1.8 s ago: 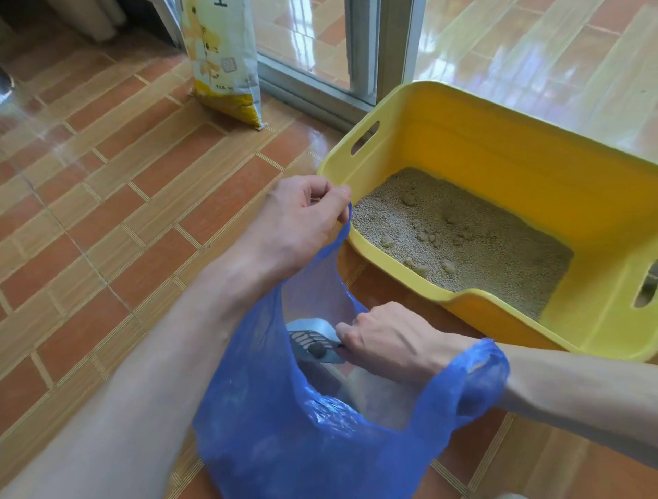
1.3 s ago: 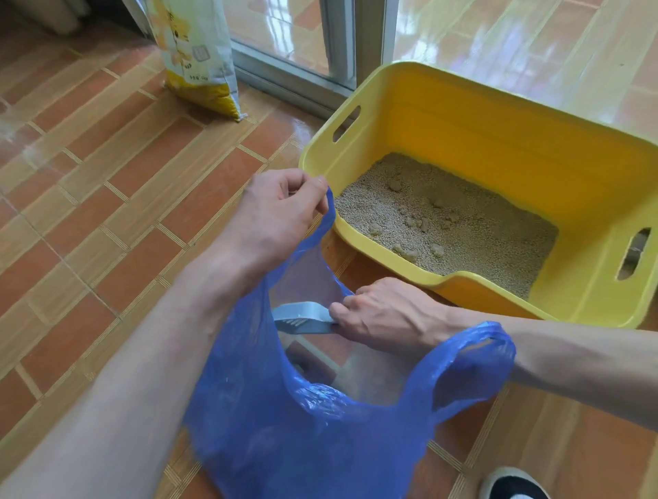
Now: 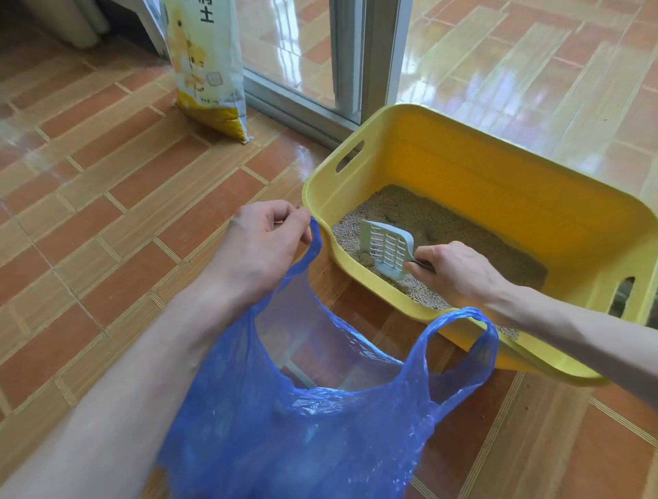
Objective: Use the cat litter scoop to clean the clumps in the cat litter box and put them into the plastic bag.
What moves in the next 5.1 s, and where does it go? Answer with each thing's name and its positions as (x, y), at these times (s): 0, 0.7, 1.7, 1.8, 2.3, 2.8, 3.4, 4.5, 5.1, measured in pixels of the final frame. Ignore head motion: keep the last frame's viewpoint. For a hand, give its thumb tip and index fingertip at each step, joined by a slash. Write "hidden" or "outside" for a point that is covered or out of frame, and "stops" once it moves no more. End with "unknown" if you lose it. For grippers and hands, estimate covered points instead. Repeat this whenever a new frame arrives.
light blue litter scoop: (388, 248) (389, 241) (401, 232) (403, 231) (373, 257) (319, 352) (297, 362) (439, 276) (418, 269)
blue plastic bag: (308, 401) (305, 399) (310, 397) (311, 395) (310, 409) (299, 440) (297, 441) (313, 408) (312, 400)
left hand: (305, 209)/(300, 244) (303, 208)/(300, 244) (309, 207)/(310, 241) (310, 208)/(311, 242) (302, 204)/(303, 236) (310, 203)/(309, 237) (320, 210)/(318, 244) (321, 213)/(321, 246) (323, 214)/(321, 248)
right hand: (407, 263)/(433, 274) (404, 252)/(408, 276) (417, 244)/(417, 270) (419, 244)/(420, 270) (406, 269)/(430, 305) (343, 356)/(384, 372) (341, 372)/(350, 371) (458, 277)/(481, 297) (433, 277)/(449, 302)

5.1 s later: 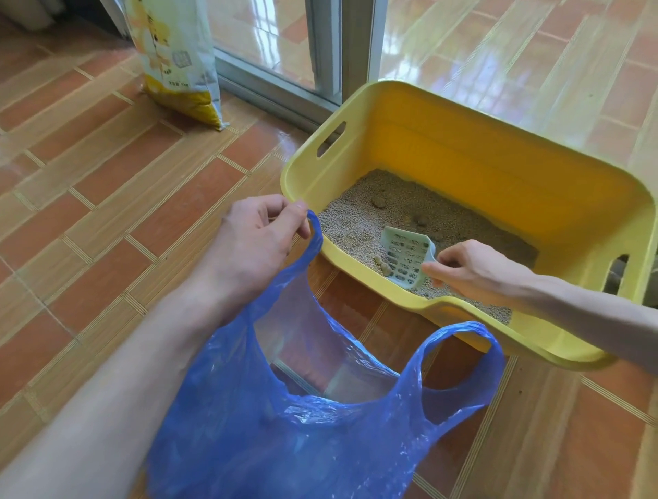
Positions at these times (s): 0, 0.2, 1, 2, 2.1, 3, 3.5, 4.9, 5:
light blue litter scoop: (407, 256) (398, 253) (394, 226) (387, 222) (377, 237) (288, 345) (286, 350) (448, 264) (442, 264)
blue plastic bag: (298, 403) (298, 401) (299, 399) (297, 399) (297, 400) (281, 428) (282, 425) (294, 396) (292, 396)
right hand: (423, 263)/(441, 289) (409, 260)/(427, 286) (418, 238)/(427, 269) (420, 237)/(431, 271) (418, 248)/(436, 283) (312, 347)/(354, 352) (338, 356)/(345, 357) (468, 268)/(487, 293) (458, 267)/(477, 293)

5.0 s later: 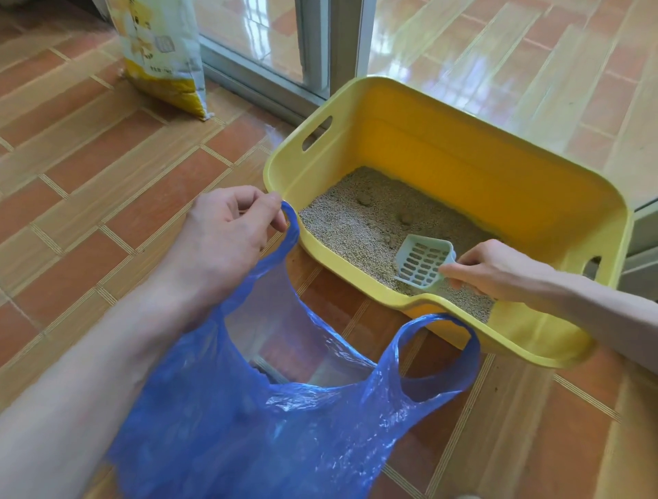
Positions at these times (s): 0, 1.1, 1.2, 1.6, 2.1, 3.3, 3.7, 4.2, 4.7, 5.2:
light blue litter scoop: (425, 262) (403, 219) (401, 213) (397, 216) (372, 226) (275, 356) (279, 352) (358, 255) (430, 232) (419, 230)
blue plastic bag: (267, 393) (273, 390) (273, 392) (273, 397) (272, 400) (251, 422) (249, 419) (259, 405) (262, 403) (266, 394)
right hand: (440, 265)/(457, 292) (422, 234)/(421, 265) (423, 230)/(421, 261) (420, 231)/(416, 265) (403, 243)/(412, 284) (296, 359)/(319, 358) (316, 361)/(342, 358) (391, 264)/(425, 293) (446, 235)/(462, 251) (435, 235)/(447, 257)

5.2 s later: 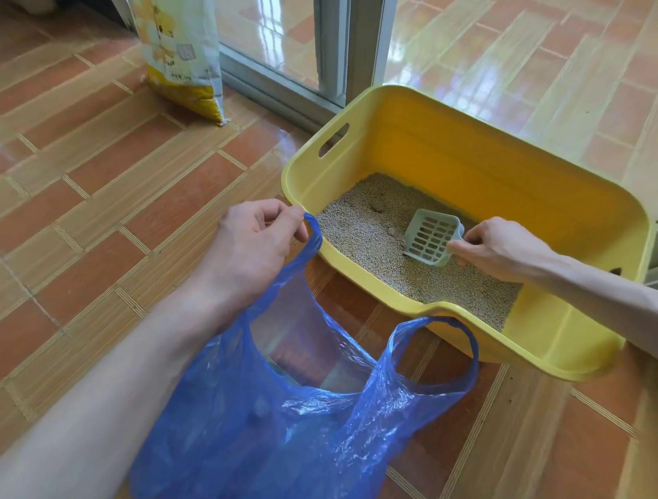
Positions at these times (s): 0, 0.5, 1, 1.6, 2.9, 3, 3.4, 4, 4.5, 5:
light blue litter scoop: (433, 238) (421, 227) (408, 224) (410, 224) (399, 226) (398, 229) (375, 263) (306, 335) (290, 346) (283, 342)
blue plastic bag: (283, 397) (284, 394) (284, 391) (280, 395) (284, 397) (284, 397) (281, 403) (268, 422) (270, 416) (268, 416)
left hand: (299, 207)/(300, 242) (295, 207)/(297, 245) (292, 206)/(293, 243) (285, 207)/(289, 244) (297, 202)/(299, 241) (296, 203)/(299, 241) (286, 202)/(290, 241) (276, 205)/(280, 241) (284, 209)/(286, 243) (284, 210)/(286, 244)
right hand: (450, 242)/(462, 265) (438, 226)/(454, 231) (423, 221)/(441, 226) (429, 223)/(448, 238) (422, 229)/(451, 252) (421, 232)/(452, 254) (411, 255)/(450, 272) (328, 326)/(365, 310) (316, 332)/(337, 329) (335, 334)/(337, 336)

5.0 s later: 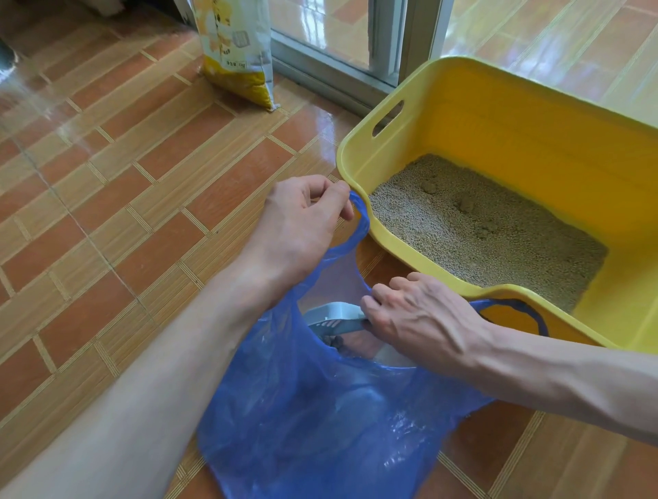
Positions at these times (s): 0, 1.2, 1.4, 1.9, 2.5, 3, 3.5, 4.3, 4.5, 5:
light blue litter scoop: (335, 319) (539, 200) (544, 202) (517, 220) (483, 233) (469, 223) (462, 218) (464, 217) (461, 217) (419, 242)
blue plastic bag: (329, 383) (333, 377) (334, 368) (337, 365) stops
right hand: (386, 315)/(389, 316) (570, 199)/(616, 215) (571, 199)/(617, 216) (542, 208)/(575, 223) (501, 224)/(535, 242) (499, 221)/(527, 245) (495, 215)/(518, 243) (497, 218)/(519, 246) (493, 218)/(517, 245) (462, 235)/(500, 260)

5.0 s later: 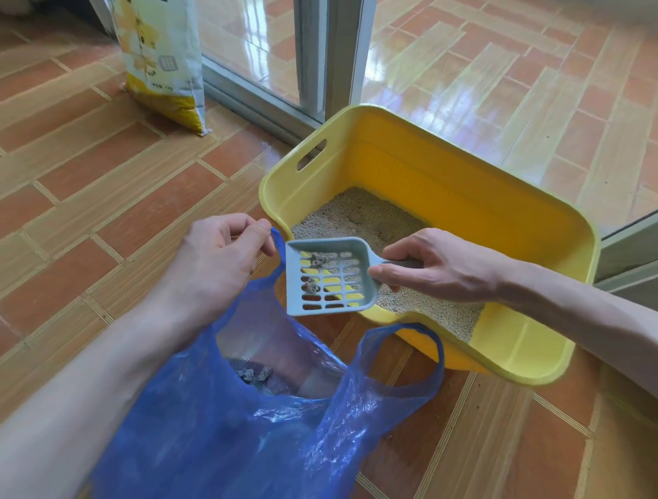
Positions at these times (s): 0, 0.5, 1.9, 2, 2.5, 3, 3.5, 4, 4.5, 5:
light blue litter scoop: (333, 275) (301, 333) (248, 350) (255, 341) (353, 257) (428, 217) (408, 225) (391, 253) (378, 268) (370, 252)
blue plastic bag: (250, 405) (237, 429) (238, 430) (240, 430) (241, 424) (249, 408) (249, 406) (249, 405) stops
left hand: (265, 221)/(269, 257) (243, 219)/(248, 252) (253, 224)/(255, 259) (255, 225)/(257, 260) (256, 221)/(260, 256) (255, 221)/(260, 259) (253, 224)/(257, 259) (256, 225)/(258, 259) (256, 224)/(259, 260) (265, 222)/(269, 258)
right hand: (370, 268)/(403, 290) (336, 313)/(385, 299) (301, 333)/(305, 349) (303, 330)/(310, 339) (382, 259)/(423, 269) (449, 214)/(477, 234) (430, 222)/(451, 237) (408, 247)/(433, 266) (393, 267)/(414, 289) (394, 254)/(412, 282)

